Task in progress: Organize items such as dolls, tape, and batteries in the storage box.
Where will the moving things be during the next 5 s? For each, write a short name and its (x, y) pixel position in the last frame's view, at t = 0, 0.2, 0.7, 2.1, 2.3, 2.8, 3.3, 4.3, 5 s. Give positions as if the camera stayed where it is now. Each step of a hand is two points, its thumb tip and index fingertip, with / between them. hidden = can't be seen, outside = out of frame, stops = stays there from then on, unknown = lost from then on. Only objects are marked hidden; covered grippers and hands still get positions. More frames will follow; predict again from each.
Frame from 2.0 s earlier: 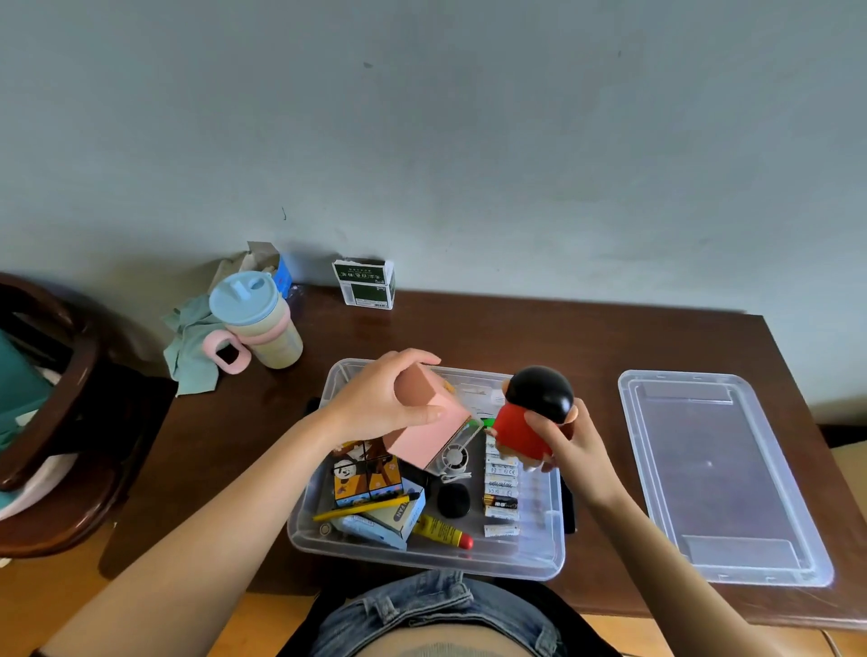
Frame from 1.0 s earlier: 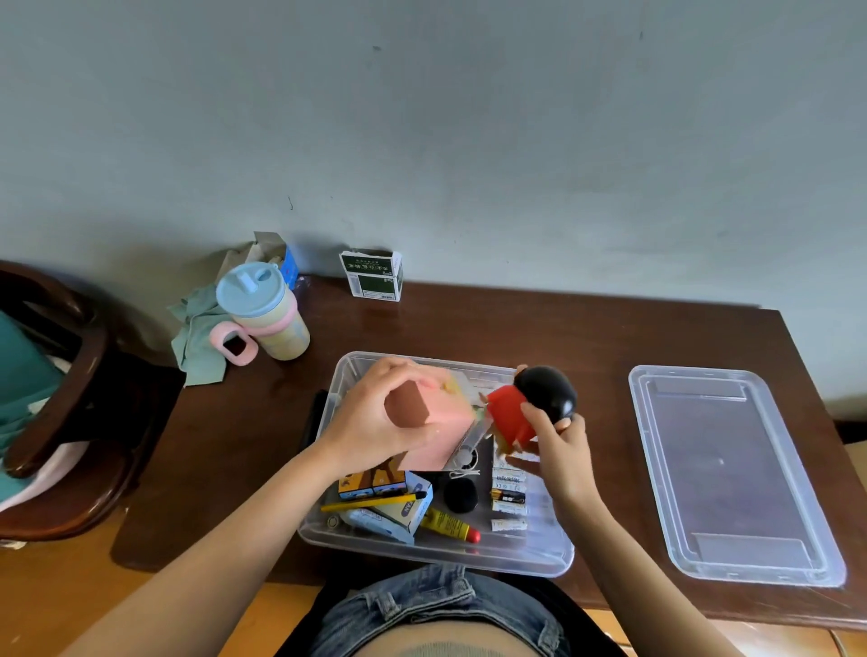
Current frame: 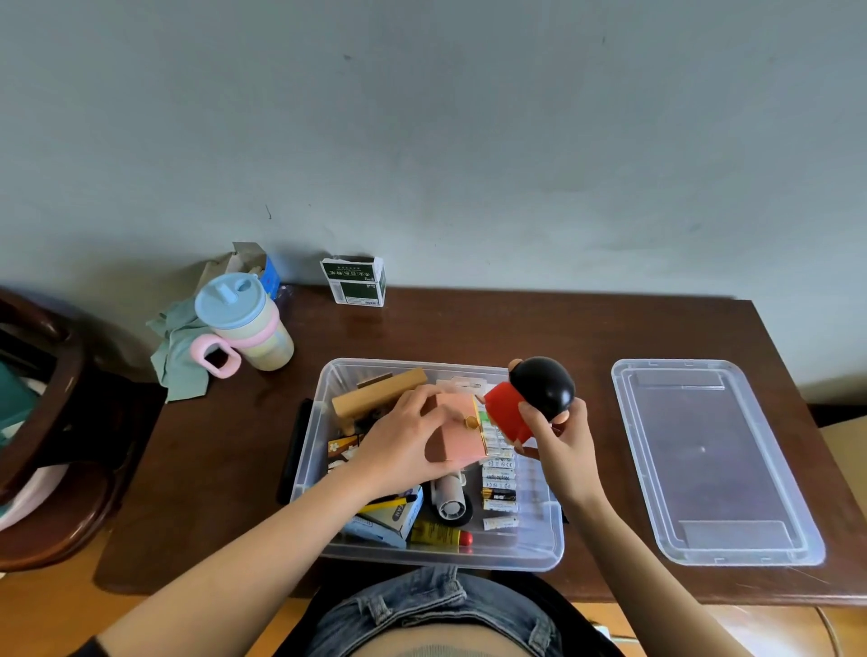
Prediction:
cartoon boy doll with red shirt: (527, 400) (517, 407) (478, 403) (382, 469) stops
pink box with clear end: (457, 431) (458, 436) (478, 438) stops
light blue wipes packet: (374, 531) (374, 531) (374, 531) (382, 489) (383, 476) (387, 474) (360, 453) (374, 451) (368, 449)
panda picture cube: (345, 451) (345, 451) (345, 451) hidden (333, 467) (286, 457) stops
blue and white carton with orange picture: (398, 512) (398, 512) (398, 512) (373, 476) hidden hidden hidden hidden (276, 511)
yellow pen: (383, 505) (383, 505) (383, 505) (385, 459) hidden hidden hidden (408, 427) (408, 427)
left hand: (465, 462)/(460, 408) (438, 448)/(440, 413) (351, 532)/(405, 457) (366, 497)/(388, 421) (370, 476)/(366, 411) (379, 479)/(367, 474) (342, 425)/(342, 418) (356, 474)/(355, 432) (354, 465)/(356, 425)
right hand: (522, 404)/(541, 396) (514, 417)/(535, 396) (477, 413)/(517, 384) (395, 513)/(382, 500) (404, 503)/(392, 485) (402, 507)/(389, 494) (370, 504)/(364, 488) (367, 509)/(348, 499) (342, 504)/(352, 513)

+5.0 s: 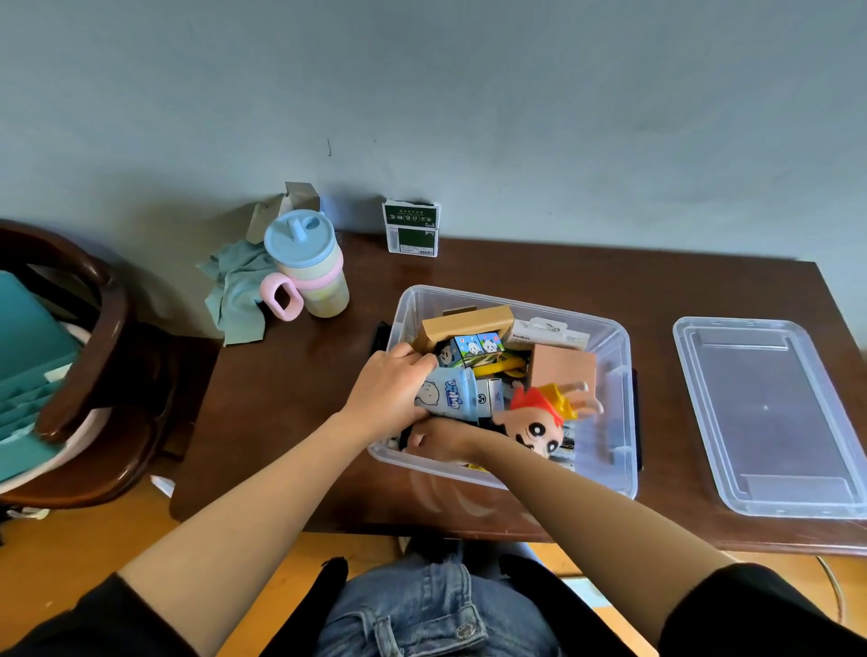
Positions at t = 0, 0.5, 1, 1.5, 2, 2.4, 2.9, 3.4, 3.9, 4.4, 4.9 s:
cartoon boy doll with red shirt: (542, 415) (542, 415) (567, 435) (535, 348) (515, 378) (520, 378) (500, 394) stops
light blue wipes packet: (447, 393) (450, 399) (467, 422) (498, 463) stops
white battery: hidden (473, 436) (585, 408) (578, 443) hidden hidden hidden hidden hidden hidden hidden
left hand: (429, 409)/(429, 370) (444, 430)/(430, 373) (567, 461)/(549, 398) (534, 348)/(508, 330) (499, 405)/(508, 356) (467, 372)/(474, 368) (396, 359)/(384, 339) (397, 366)/(384, 351) (395, 368)/(386, 354) stops
right hand: (415, 446)/(423, 456) (484, 426)/(472, 431) (602, 394)/(588, 406) (592, 432)/(585, 435) (564, 462)/(557, 447) (566, 457)/(557, 443) (575, 466)/(569, 452) (413, 435)/(409, 438) (422, 451)/(392, 430) (417, 450)/(417, 443) (417, 450)/(423, 450)

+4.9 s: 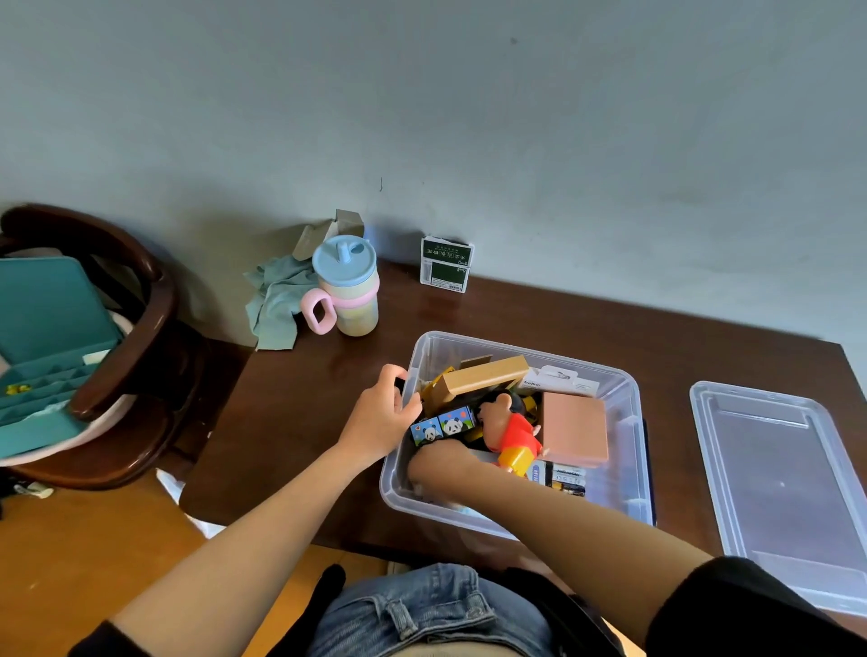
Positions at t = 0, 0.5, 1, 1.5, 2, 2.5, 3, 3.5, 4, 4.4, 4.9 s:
cartoon boy doll with red shirt: (513, 435) (515, 446) (509, 438) (512, 437) (509, 437) (502, 442) (504, 441) (509, 441) (491, 444) stops
pink box with clear end: (573, 428) (573, 428) (573, 428) (573, 428) (573, 428) (573, 428) (567, 426) (568, 360) (556, 408) (562, 458) (562, 458)
wooden photo frame: (480, 378) (480, 378) (480, 378) (480, 378) (480, 378) (480, 378) (480, 378) (480, 378) (480, 378) (480, 378) (470, 398)
left hand: (415, 394)/(409, 380) (531, 448)/(533, 423) (522, 461)/(520, 422) (525, 460)/(522, 421) (521, 455)/(518, 422) (515, 435)/(514, 418) (515, 434)/(519, 419) (512, 391)/(514, 383) (410, 354)/(421, 346) (413, 387)/(410, 364) (411, 397)/(406, 376)
right hand: (425, 475)/(430, 476) (561, 461)/(555, 454) (575, 520)/(567, 507) (566, 506)/(561, 497) (578, 512)/(569, 499) (565, 433)/(583, 387) (552, 455)/(568, 383) (579, 358)/(601, 330) (549, 417)/(556, 368) (523, 403)/(523, 354) (503, 388)/(484, 375)

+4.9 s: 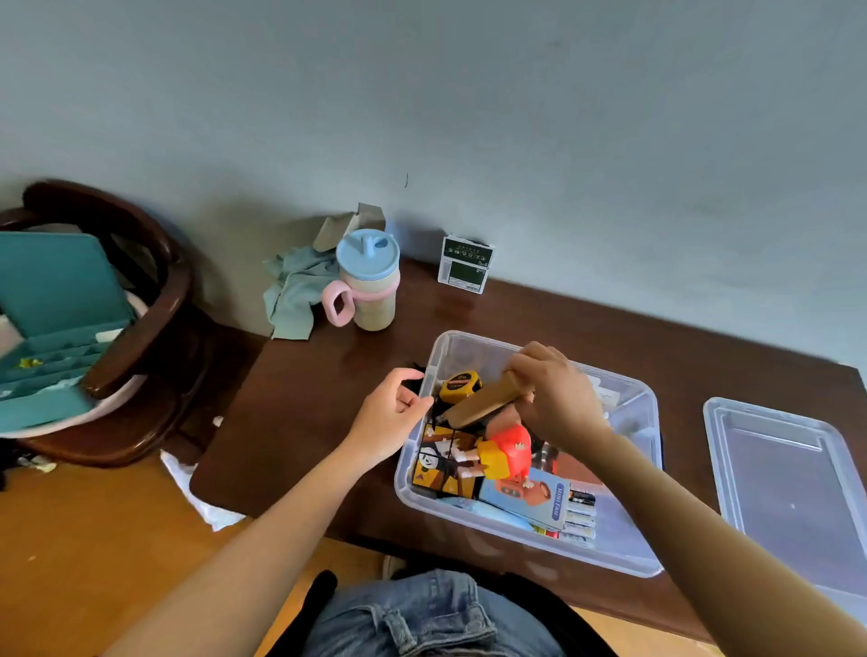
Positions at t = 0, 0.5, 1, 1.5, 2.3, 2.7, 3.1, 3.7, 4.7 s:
wooden photo frame: (488, 400) (554, 413) (580, 417) (582, 399) stops
yellow and black tape measure: (459, 386) (459, 386) (459, 386) (456, 390) (504, 415) stops
right hand: (522, 392)/(504, 378) (589, 462)/(587, 435) (583, 461)/(600, 436) (460, 390)/(468, 392) (476, 401)/(477, 399) (454, 406)/(458, 376) (472, 389)/(462, 382) (458, 387)/(448, 377) (461, 405)/(454, 404)

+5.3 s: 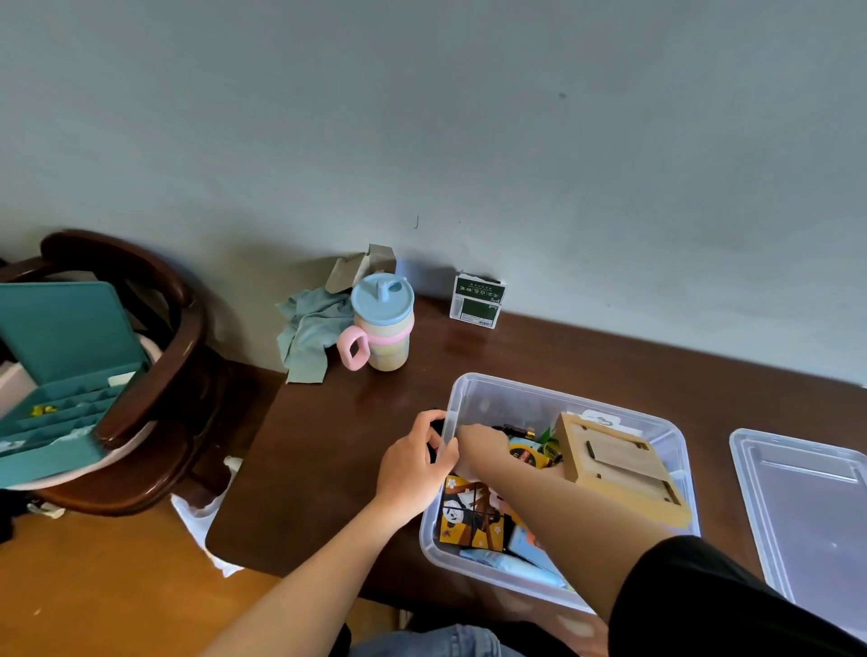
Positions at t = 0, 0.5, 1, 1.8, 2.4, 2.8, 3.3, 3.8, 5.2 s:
pink box with clear end: hidden hidden hidden (651, 518) (651, 518) (636, 497) (632, 527) (526, 516) (500, 511)
wooden photo frame: (622, 467) (622, 467) (622, 467) (627, 471) (523, 423) (524, 425) (539, 417) (542, 409) (535, 409)
small bunch of white batteries: hidden hidden (465, 428) (735, 464) (657, 496) (643, 495) (658, 512) (580, 517) hidden
left hand: (455, 436)/(448, 411) (454, 437)/(447, 413) (455, 437)/(448, 413) (580, 430)/(547, 443) (468, 380)/(475, 392) (463, 396)/(459, 375) (475, 405)/(481, 368) (472, 413)/(487, 383) (476, 420)/(481, 389)
right hand: (461, 454)/(460, 456) (463, 457)/(467, 460) (470, 425)/(465, 437) (681, 436)/(695, 470) (615, 526)/(628, 454) (618, 530)/(625, 458) (614, 566)/(618, 489) (523, 550)/(529, 458) (632, 471)/(610, 466)

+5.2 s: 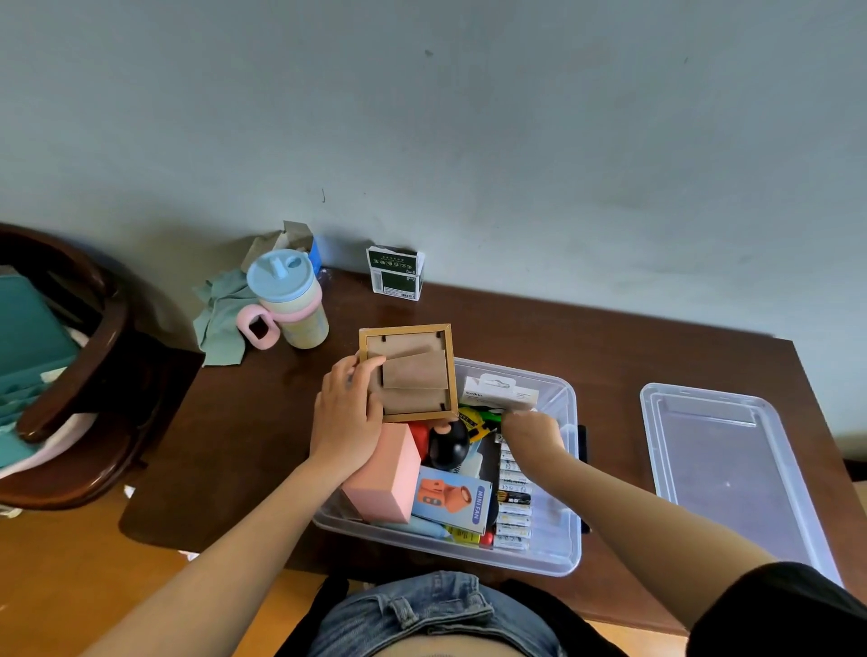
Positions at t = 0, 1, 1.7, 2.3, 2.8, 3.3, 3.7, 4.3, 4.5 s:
wooden photo frame: (408, 373) (409, 372) (409, 372) (414, 374) (492, 398) (484, 470) (465, 488) (461, 482) (460, 478)
left hand: (371, 389)/(377, 358) (373, 389)/(379, 357) (373, 392)/(379, 356) (373, 357)/(373, 328) (394, 343)/(410, 339) (402, 375)/(417, 380) (438, 465)/(453, 439) (437, 463)/(446, 454) (435, 461)/(444, 454)
right hand: (535, 428)/(519, 425) (510, 441)/(500, 441) (537, 433)/(523, 432) (431, 369)/(436, 385) (520, 375)/(504, 378) (517, 457)/(484, 434) (503, 510)/(467, 477) (428, 394)/(430, 407) (443, 396)/(438, 396)

